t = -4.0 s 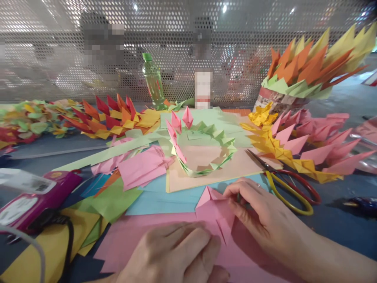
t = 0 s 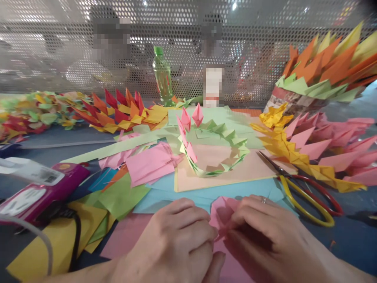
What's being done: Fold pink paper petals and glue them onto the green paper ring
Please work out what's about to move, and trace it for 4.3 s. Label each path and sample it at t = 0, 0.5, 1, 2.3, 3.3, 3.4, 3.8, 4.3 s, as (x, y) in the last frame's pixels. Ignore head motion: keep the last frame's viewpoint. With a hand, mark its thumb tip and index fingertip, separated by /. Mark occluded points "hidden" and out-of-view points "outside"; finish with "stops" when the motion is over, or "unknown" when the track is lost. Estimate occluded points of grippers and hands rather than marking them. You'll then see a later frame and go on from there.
left hand: (221, 241)/(225, 254) (217, 236)/(223, 249) (214, 245)/(220, 244) (211, 245)/(212, 250) (208, 247)/(209, 260) (208, 244)/(208, 257) (207, 245)/(207, 262) (221, 245)/(216, 252)
right hand: (233, 226)/(237, 238) (232, 221)/(241, 238) (230, 220)/(239, 237) (234, 218)/(239, 226) (246, 220)/(234, 218) (249, 222)/(233, 217) (262, 234)/(234, 221) (252, 227)/(237, 226)

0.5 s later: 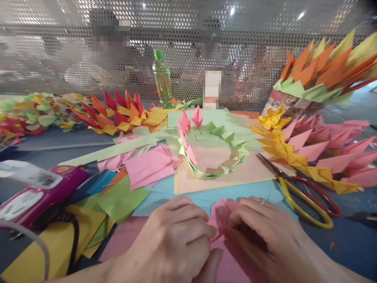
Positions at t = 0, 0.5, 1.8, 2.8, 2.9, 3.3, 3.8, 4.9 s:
pink folded paper petal: (220, 219) (220, 219) (221, 216) (222, 215) (222, 216) (222, 216) (221, 217) (221, 232)
left hand: (218, 239)/(224, 252) (215, 248)/(221, 247) (212, 248)/(213, 254) (209, 251)/(209, 264) (209, 247)/(209, 260) (208, 248)/(208, 266) (222, 249)/(217, 255) (212, 208)/(231, 205)
right hand: (233, 223)/(242, 241) (231, 223)/(240, 240) (234, 220)/(239, 229) (246, 223)/(234, 221) (250, 225)/(233, 220) (263, 236)/(235, 223) (252, 230)/(238, 228) (251, 230)/(238, 225)

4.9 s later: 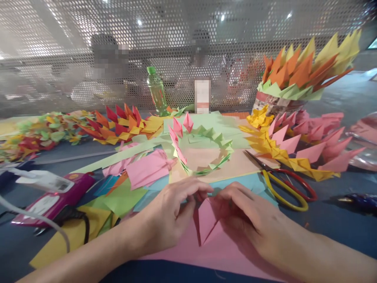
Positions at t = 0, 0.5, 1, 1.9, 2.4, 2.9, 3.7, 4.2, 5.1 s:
pink folded paper petal: (207, 219) (209, 223) (220, 199) (211, 219) (212, 210) (209, 208) stops
left hand: (198, 199)/(214, 196) (208, 203)/(213, 216) (198, 221)/(215, 195) (202, 218)/(204, 223) (205, 224)/(210, 232) (206, 223)/(217, 232) (201, 207)/(206, 220) (205, 206)/(209, 214) (205, 204)/(206, 214)
right hand: (235, 217)/(222, 212) (232, 217)/(230, 220) (232, 213)/(234, 214) (230, 221)/(221, 221) (227, 222)/(222, 221) (225, 222)/(226, 230) (220, 215)/(230, 223) (219, 212)/(228, 219) (222, 211)/(227, 214)

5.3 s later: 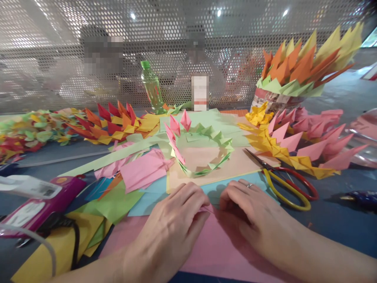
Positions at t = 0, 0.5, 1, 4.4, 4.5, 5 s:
pink folded paper petal: (210, 209) (210, 208) (210, 207) (201, 209) (207, 209) (206, 211)
left hand: (203, 208)/(208, 216) (200, 210)/(210, 212) (199, 210)/(211, 217) (200, 236)/(205, 226) (192, 211)/(200, 205) (194, 204)/(210, 197)
right hand: (229, 211)/(229, 217) (234, 212)/(216, 219) (235, 213)/(211, 214) (245, 221)/(233, 227) (241, 221)/(231, 228) (240, 223)/(231, 231)

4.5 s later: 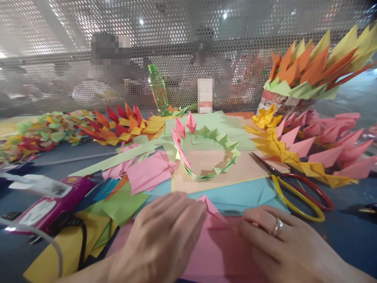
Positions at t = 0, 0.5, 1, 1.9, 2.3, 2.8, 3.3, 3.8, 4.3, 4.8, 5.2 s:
pink folded paper petal: (213, 215) (212, 217) (213, 225) (224, 222) (221, 226) (227, 232) (229, 231) (230, 228) (228, 226) (225, 223) (221, 221)
left hand: (198, 217)/(206, 211) (200, 209)/(216, 202) (206, 213)/(202, 215) (213, 243)/(228, 244) (217, 240)/(216, 251) (219, 241)/(221, 259) (222, 235)/(234, 241) (221, 228)/(228, 240) (217, 228)/(228, 235) (206, 221)/(219, 232) (233, 267)/(242, 259)
right hand: (249, 230)/(237, 236) (248, 232)/(238, 239) (246, 232)/(243, 229) (239, 227)/(228, 224) (243, 230)/(230, 236) (235, 242)/(243, 255) (239, 238)/(241, 247) (241, 233)/(243, 243) (243, 233)/(246, 240) (244, 234)/(246, 241) (241, 231)/(246, 239)

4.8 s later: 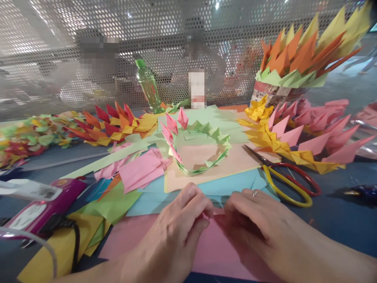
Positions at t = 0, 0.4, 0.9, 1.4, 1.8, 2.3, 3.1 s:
pink folded paper petal: (216, 215) (212, 212) (212, 214) (209, 214) (204, 214) (206, 216) (218, 216)
left hand: (198, 214)/(210, 223) (219, 255)/(231, 247) (210, 261)/(218, 244) (211, 267)/(211, 246) (207, 267)/(206, 245) (191, 226)/(201, 223) (195, 226)/(212, 207)
right hand: (235, 224)/(237, 230) (233, 221)/(236, 228) (231, 220)/(237, 227) (232, 226)/(237, 226) (218, 215)/(214, 211) (221, 210)/(217, 215) (225, 205)/(220, 189)

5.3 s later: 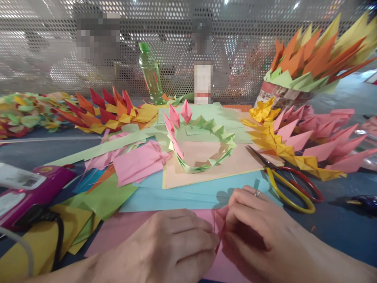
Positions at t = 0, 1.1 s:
left hand: (202, 249)/(216, 250) (224, 282)/(218, 270)

